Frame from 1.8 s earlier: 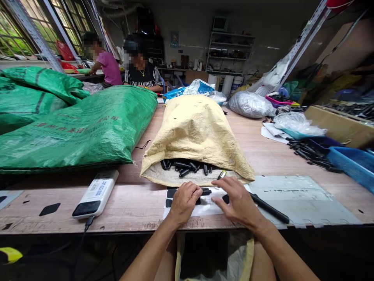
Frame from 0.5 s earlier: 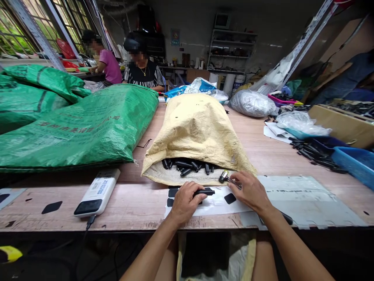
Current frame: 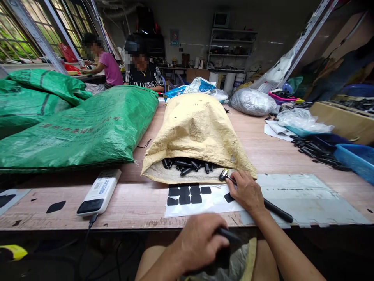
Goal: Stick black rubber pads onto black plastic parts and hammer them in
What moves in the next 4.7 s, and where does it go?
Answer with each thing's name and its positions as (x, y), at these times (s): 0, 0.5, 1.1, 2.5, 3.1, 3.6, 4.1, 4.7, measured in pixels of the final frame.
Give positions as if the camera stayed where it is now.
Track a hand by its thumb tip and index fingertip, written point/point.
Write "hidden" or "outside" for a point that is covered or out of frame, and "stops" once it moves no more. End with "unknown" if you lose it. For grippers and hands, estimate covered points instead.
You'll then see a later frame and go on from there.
small hammer with black handle: (257, 197) (258, 198) (258, 198) (248, 214) (239, 217) (259, 198) stops
black plastic part: hidden hidden hidden (199, 193) (196, 194) (174, 175) (185, 177) (202, 192)
right hand: (229, 179)/(233, 181) (229, 179)/(233, 182) (229, 179)/(233, 182) (227, 195)/(221, 189) (213, 197)/(207, 193) (233, 179)/(232, 176) (231, 180)/(229, 172) (206, 196)/(207, 192)

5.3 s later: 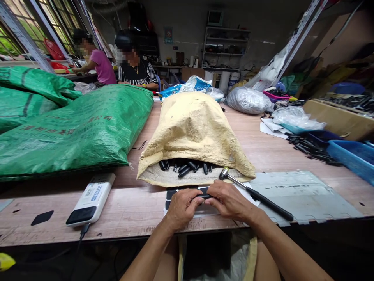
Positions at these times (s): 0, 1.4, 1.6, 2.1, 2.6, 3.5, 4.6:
black plastic part: (203, 197) (205, 200) (205, 200) (204, 199) (203, 199) (223, 264) hidden
left hand: (202, 197)/(205, 197) (203, 201)/(206, 200) (203, 201)/(206, 200) (203, 203)/(204, 199) (203, 203)/(204, 199) (223, 275)/(226, 269) (185, 179)/(185, 175)
right hand: (206, 201)/(213, 202) (208, 207)/(214, 206) (207, 206)/(211, 207) (213, 209)/(215, 200) (206, 203)/(208, 205) (211, 181)/(214, 188) (212, 181)/(216, 188)

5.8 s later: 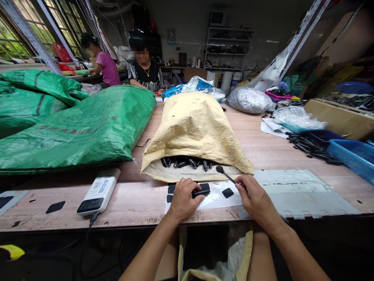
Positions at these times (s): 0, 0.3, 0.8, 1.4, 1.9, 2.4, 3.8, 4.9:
small hammer with black handle: (253, 196) (247, 210) (238, 216) (252, 192) stops
right hand: (238, 185)/(235, 183) (232, 200)/(223, 185) (226, 207)/(214, 193) (234, 184)/(230, 176) (205, 193)/(211, 197) (205, 198)/(212, 198) (226, 175)/(230, 177) (226, 175)/(230, 177)

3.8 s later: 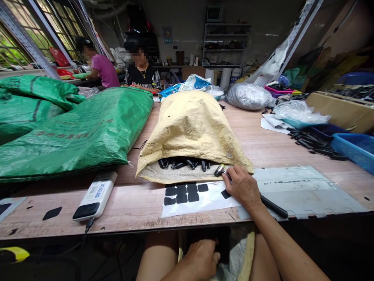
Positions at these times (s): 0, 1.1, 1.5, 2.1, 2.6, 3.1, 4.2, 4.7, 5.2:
small hammer with black handle: (252, 193) (253, 193) (252, 193) (243, 210) (236, 212) (260, 191) (257, 191) stops
right hand: (226, 174)/(230, 177) (226, 174)/(229, 177) (229, 177)/(229, 176) (223, 194)/(215, 184) (216, 198)/(206, 185) (236, 177)/(232, 174) (202, 196)/(208, 197) stops

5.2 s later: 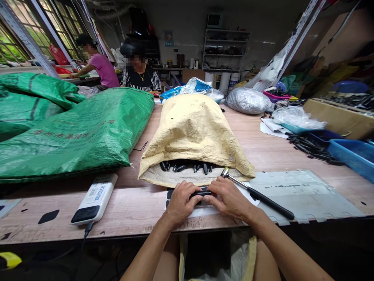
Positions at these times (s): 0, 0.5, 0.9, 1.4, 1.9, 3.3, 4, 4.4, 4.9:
small hammer with black handle: (258, 195) (258, 195) (258, 195) (258, 195) (258, 195) (258, 195) (260, 199) (248, 217) (235, 223)
black plastic part: (202, 194) (200, 193) (197, 193) (231, 256) hidden hidden hidden hidden hidden
left hand: (201, 196)/(203, 194) (198, 195)/(201, 194) (199, 196)/(200, 194) (227, 261)/(231, 254) (211, 266)/(215, 246) (205, 204)/(205, 193) (199, 198)/(199, 193) (198, 199)/(200, 194) (199, 200)/(197, 198)
right hand: (206, 199)/(212, 199) (202, 196)/(209, 202) (218, 181)/(220, 182) (221, 179)/(221, 179) (221, 179)/(221, 179) (222, 179)/(221, 180) (241, 186)/(240, 185) (227, 204)/(218, 190) (219, 208)/(206, 194)

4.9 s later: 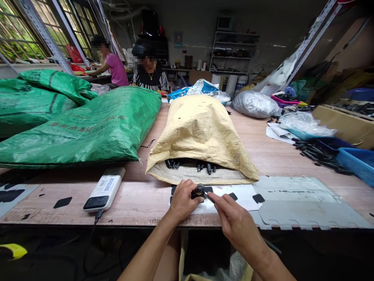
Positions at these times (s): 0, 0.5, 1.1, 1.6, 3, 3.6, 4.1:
small hammer with black handle: (238, 221) (254, 199) stops
black plastic part: hidden hidden hidden hidden hidden (214, 179) (201, 193)
left hand: (203, 198)/(200, 196) (201, 194)/(202, 191) (200, 193)/(202, 192) (199, 195)/(202, 195) (222, 206)/(229, 208) (212, 182)/(216, 181) (203, 197)/(204, 192)
right hand: (222, 206)/(210, 192) (237, 186)/(234, 182) (204, 194)/(210, 199) (204, 197)/(211, 201) (230, 183)/(235, 186) stops

